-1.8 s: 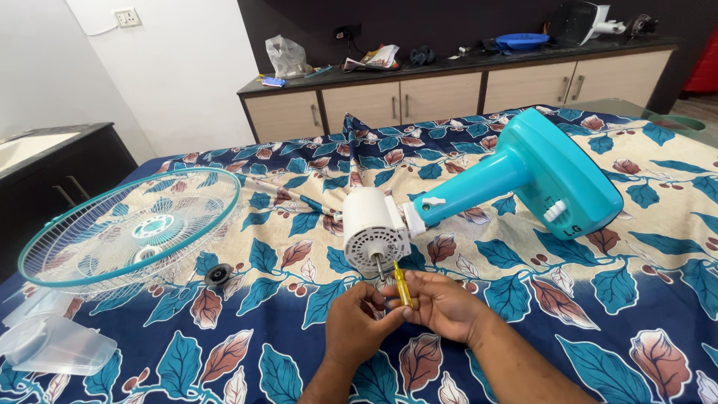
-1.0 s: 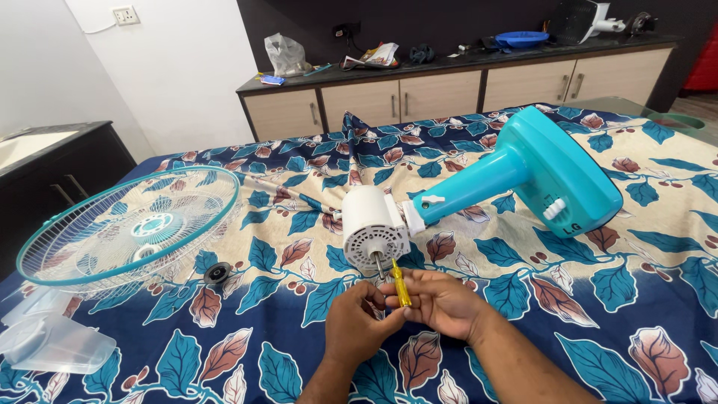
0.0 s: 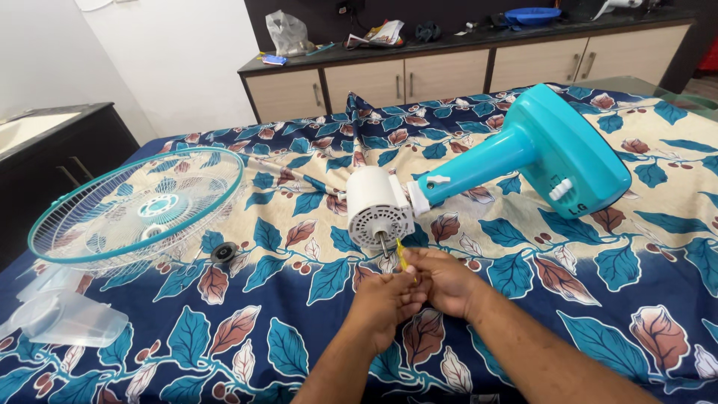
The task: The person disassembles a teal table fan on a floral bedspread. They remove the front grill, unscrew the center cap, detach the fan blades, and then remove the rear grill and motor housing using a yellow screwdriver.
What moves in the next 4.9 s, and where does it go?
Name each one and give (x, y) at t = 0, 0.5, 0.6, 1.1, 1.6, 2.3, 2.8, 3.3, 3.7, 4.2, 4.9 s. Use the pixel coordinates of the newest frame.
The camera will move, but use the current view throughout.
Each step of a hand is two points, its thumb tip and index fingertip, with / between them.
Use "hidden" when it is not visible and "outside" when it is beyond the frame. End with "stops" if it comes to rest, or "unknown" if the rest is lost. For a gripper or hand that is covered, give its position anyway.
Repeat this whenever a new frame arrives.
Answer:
yellow screwdriver: (402, 259) (395, 262) (395, 261) (399, 274) (400, 262) (403, 269) (403, 264) (403, 268) stops
left hand: (409, 269)/(415, 283) (406, 281)/(415, 290) (399, 281)/(411, 287) (392, 281)/(407, 291) (411, 281)/(406, 285) (406, 280)/(412, 264) (407, 274)/(413, 273) (408, 276)/(418, 282) (407, 274)/(420, 278) (404, 274)/(415, 271) (401, 275)/(414, 275)
right hand: (408, 254)/(399, 257) (388, 269)/(393, 263) (386, 266)/(390, 266) (399, 270)/(397, 265) (403, 261)/(400, 258) (406, 257)/(393, 265) (410, 253)/(400, 260) (401, 254)/(391, 264) (399, 253)/(389, 256) (404, 251)/(393, 262) (403, 253)/(393, 270)

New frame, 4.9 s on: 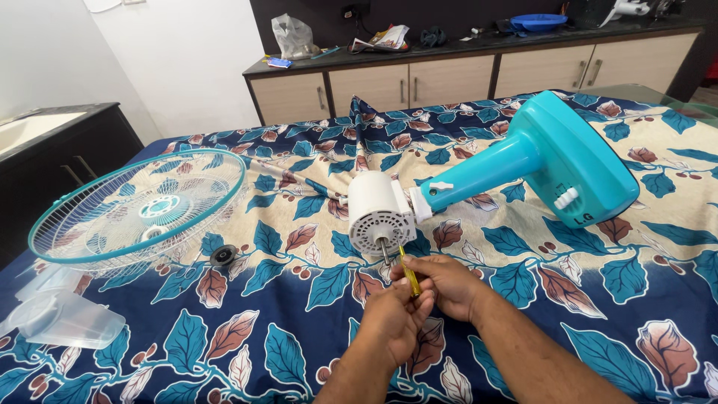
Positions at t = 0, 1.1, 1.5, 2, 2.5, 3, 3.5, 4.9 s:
right hand: (408, 256)/(397, 274) (409, 259)/(400, 273) (407, 258)/(398, 272) (407, 254)/(399, 272) (410, 257)/(400, 273) (409, 257)/(403, 273) (402, 255)/(402, 272) (420, 246)/(408, 261)

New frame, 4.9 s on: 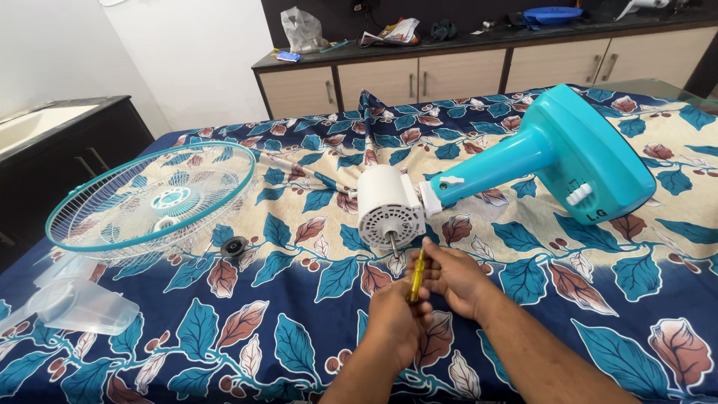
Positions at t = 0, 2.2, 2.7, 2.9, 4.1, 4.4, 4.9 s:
yellow screwdriver: (418, 275) (325, 263) (326, 262) (325, 264) (318, 266) stops
left hand: (407, 283)/(421, 281) (328, 273)/(318, 271) (329, 274)/(318, 271) (329, 275)/(318, 272) (320, 268)/(320, 264) (231, 279)/(229, 276) (221, 290)/(215, 287)
right hand: (428, 243)/(416, 258) (406, 221)/(406, 229) (403, 225)/(405, 237) (408, 232)/(409, 240) (358, 296)/(361, 286) (353, 312)/(356, 303) (354, 311)/(358, 306)

